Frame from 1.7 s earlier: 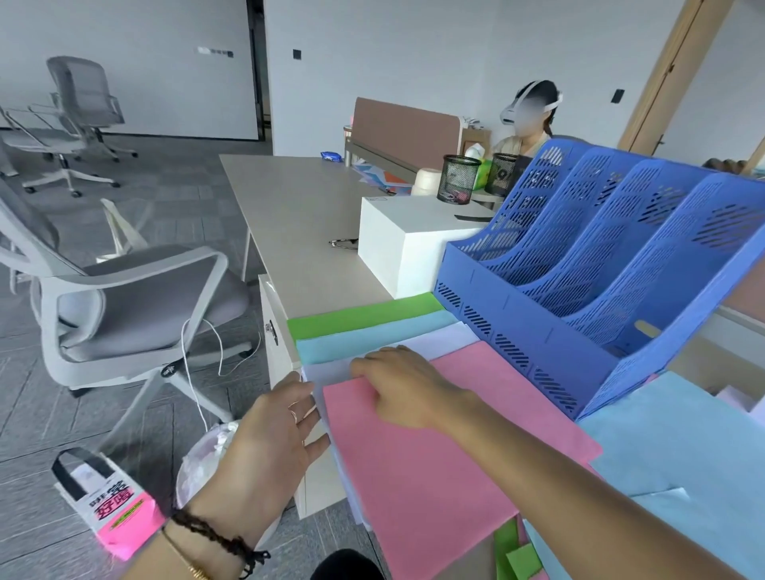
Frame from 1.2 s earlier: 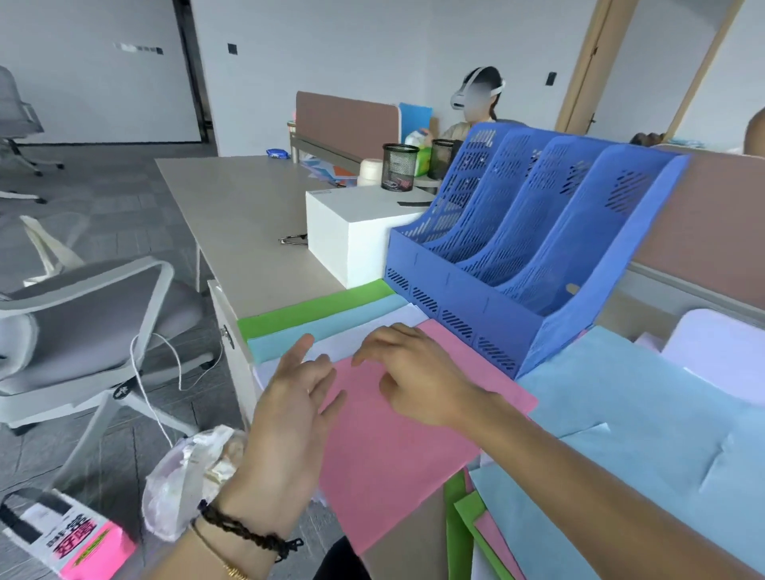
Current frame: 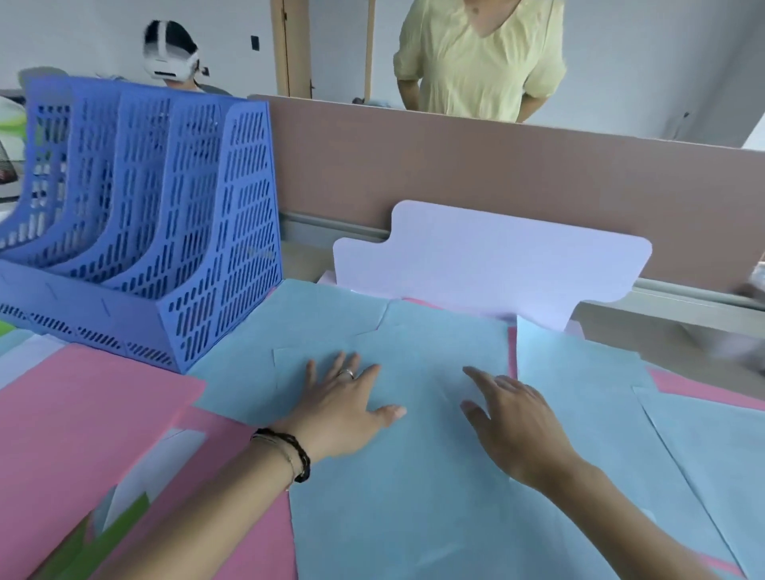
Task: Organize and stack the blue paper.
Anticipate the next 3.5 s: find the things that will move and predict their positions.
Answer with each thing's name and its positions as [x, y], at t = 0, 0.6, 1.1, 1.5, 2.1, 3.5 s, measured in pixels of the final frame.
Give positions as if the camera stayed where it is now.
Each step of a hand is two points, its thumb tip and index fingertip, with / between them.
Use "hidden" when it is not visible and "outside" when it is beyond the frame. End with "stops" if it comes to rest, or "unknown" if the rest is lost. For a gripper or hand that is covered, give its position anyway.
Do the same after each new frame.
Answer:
stack of blue paper: [400, 448] [421, 390] [429, 387] [426, 384] [435, 389] [441, 384]
blue paper sheet: [293, 329] [309, 344] [297, 336] [316, 295] [260, 368] hidden
left hand: [398, 403]/[377, 359] [334, 370]/[315, 330] [340, 404]/[324, 342] [303, 299]/[303, 308] [358, 376]/[343, 342] [380, 345]/[369, 325]
right hand: [466, 395]/[466, 360] [459, 397]/[474, 407] [444, 414]/[456, 365] [442, 414]/[452, 366] [455, 404]/[444, 372] [491, 390]/[494, 369]

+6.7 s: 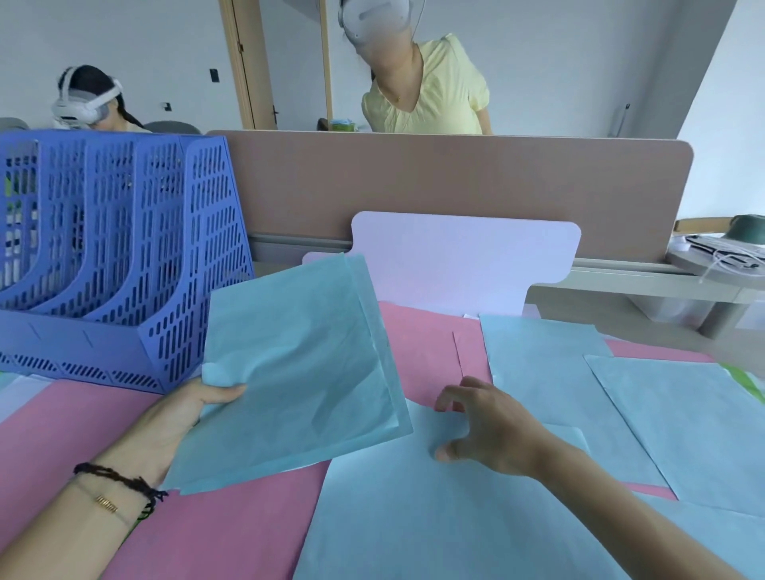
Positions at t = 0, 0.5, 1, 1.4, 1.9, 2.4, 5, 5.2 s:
stack of blue paper: hidden [327, 325] [456, 381] [569, 397] [577, 419] [597, 426] [442, 418] [440, 409]
blue paper sheet: [436, 508] [463, 443] hidden hidden hidden hidden hidden hidden
blue paper sheet: [550, 377] [550, 377] [550, 377] [640, 353] hidden hidden hidden hidden
blue paper sheet: [687, 425] [687, 425] [687, 425] [687, 425] [759, 414] [734, 402] [503, 373] hidden
right hand: [433, 457]/[439, 415] [473, 367]/[460, 359] [537, 328]/[515, 334] [620, 388]/[602, 366] [646, 393]/[658, 358] [653, 410]/[656, 376] [442, 442]/[434, 419] [377, 471]/[379, 414]

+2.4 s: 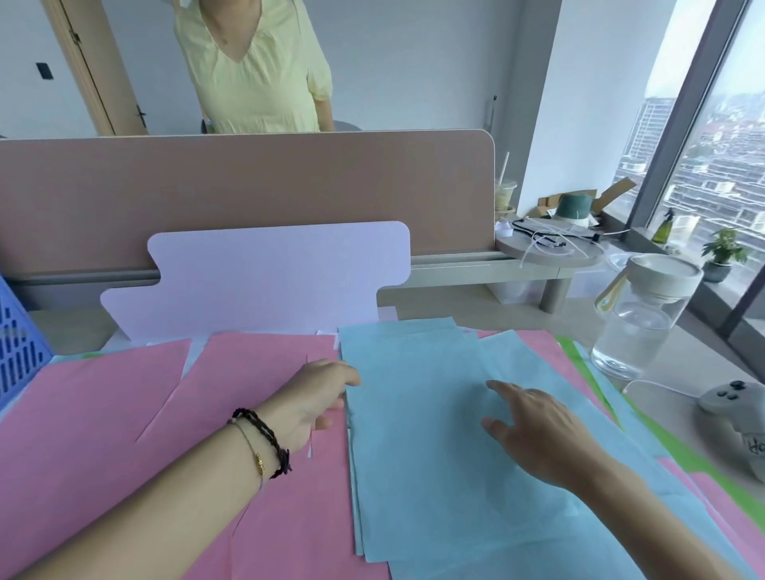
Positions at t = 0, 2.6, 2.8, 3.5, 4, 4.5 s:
stack of blue paper: [436, 437] [206, 506] [274, 457] [246, 430] [267, 288] [284, 301]
blue paper sheet: [544, 389] [196, 470] hidden hidden hidden hidden
right hand: [484, 408]/[490, 368] [208, 538]/[193, 511] outside/[132, 516] [329, 402]/[322, 403] [325, 331]/[324, 308] [340, 344]/[336, 319]

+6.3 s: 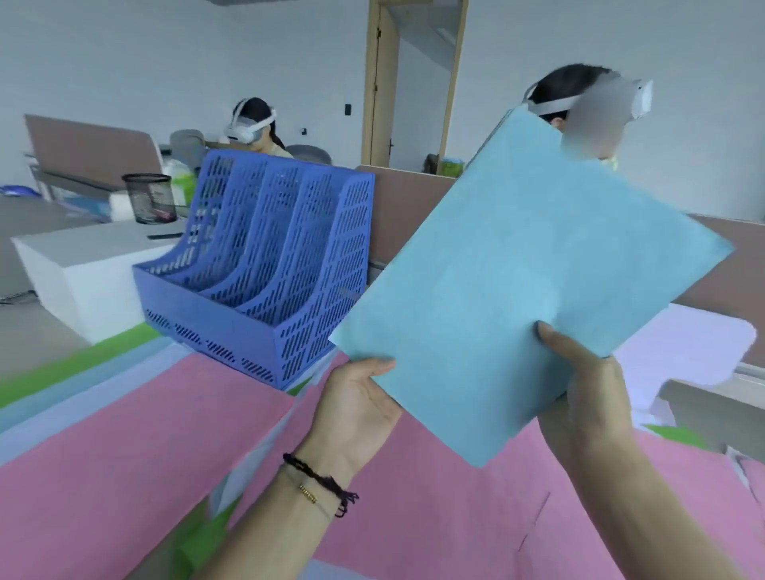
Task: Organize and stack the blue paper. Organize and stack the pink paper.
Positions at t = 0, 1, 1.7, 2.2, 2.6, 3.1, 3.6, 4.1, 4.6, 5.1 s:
stack of blue paper: [520, 287] [77, 369] outside outside outside [112, 432] [138, 429] outside [57, 401] [57, 401]
stack of white and pink paper: [126, 460] [126, 460] [165, 458] [156, 454] [173, 415] [187, 389] [192, 388] [121, 464] [147, 465] [147, 465]
left hand: [399, 366]/[409, 329] outside outside outside outside outside outside outside outside outside
right hand: [534, 330]/[542, 303] [125, 368]/[111, 364] [28, 429]/outside [53, 421]/[36, 424] [117, 335]/[84, 345] [152, 302]/[86, 316] [145, 301]/[86, 319] [36, 392]/[9, 396] [32, 421]/outside [125, 396]/[72, 396]

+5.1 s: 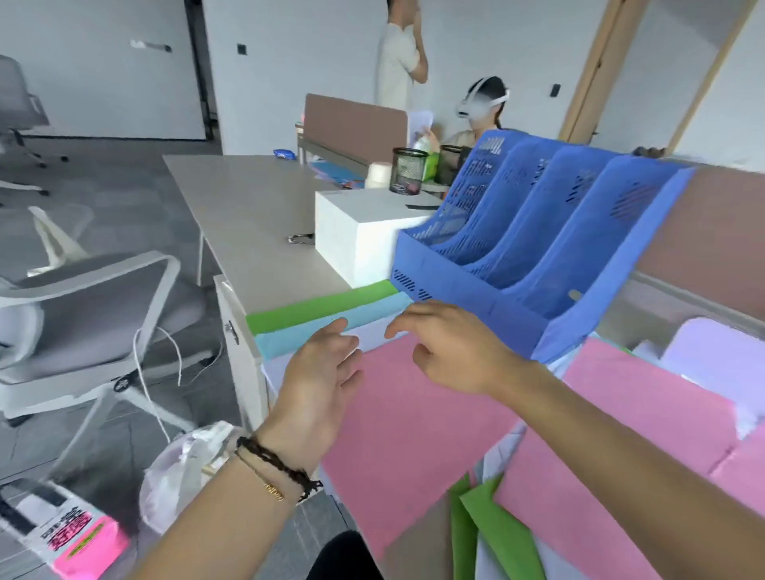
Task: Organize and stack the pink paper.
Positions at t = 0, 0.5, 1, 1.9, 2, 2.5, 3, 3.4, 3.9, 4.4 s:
stack of pink paper: [646, 514] [646, 514] outside outside outside outside outside outside outside outside
left hand: [361, 335]/[355, 322] [669, 502]/[621, 449] [719, 558]/[723, 488] outside outside outside outside outside outside outside
right hand: [427, 348]/[388, 334] outside outside outside outside outside outside outside outside outside

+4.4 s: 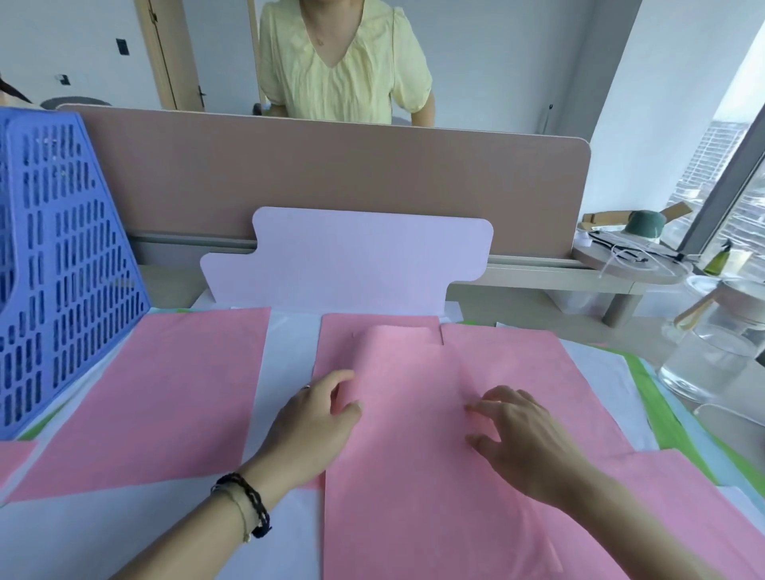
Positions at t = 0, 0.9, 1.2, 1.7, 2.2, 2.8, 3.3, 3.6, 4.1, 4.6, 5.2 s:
stack of pink paper: [412, 454] [393, 441] [402, 441] [363, 451] [347, 461] [363, 474] [358, 452] [357, 407] [390, 442] [386, 444] [391, 437]
pink paper sheet: [657, 514] [657, 514] [657, 514] outside [646, 470] [358, 501] hidden hidden hidden hidden hidden
pink paper sheet: [167, 401] [167, 401] [167, 401] [167, 401] [167, 401] [167, 401] [167, 401] [167, 401] [161, 392] [170, 375] [377, 414]
left hand: [357, 401]/[356, 367] [351, 400]/[350, 390] [363, 405]/[363, 392] [316, 409]/[308, 388] [293, 412]/[287, 402] [295, 384]/[300, 392] [301, 417]/[308, 399] [300, 384]/[306, 354] [251, 376]/[245, 368] [206, 382]/[171, 409] [423, 410]/[407, 438]
right hand: [466, 430]/[462, 399] [496, 407]/[491, 368] [472, 408]/[466, 366] [587, 521]/[569, 429] [645, 358]/[655, 361] [280, 461]/[282, 459] [436, 391]/[431, 370] [431, 346]/[422, 325] [435, 405]/[420, 392] [438, 405]/[424, 394] [428, 400]/[418, 396]

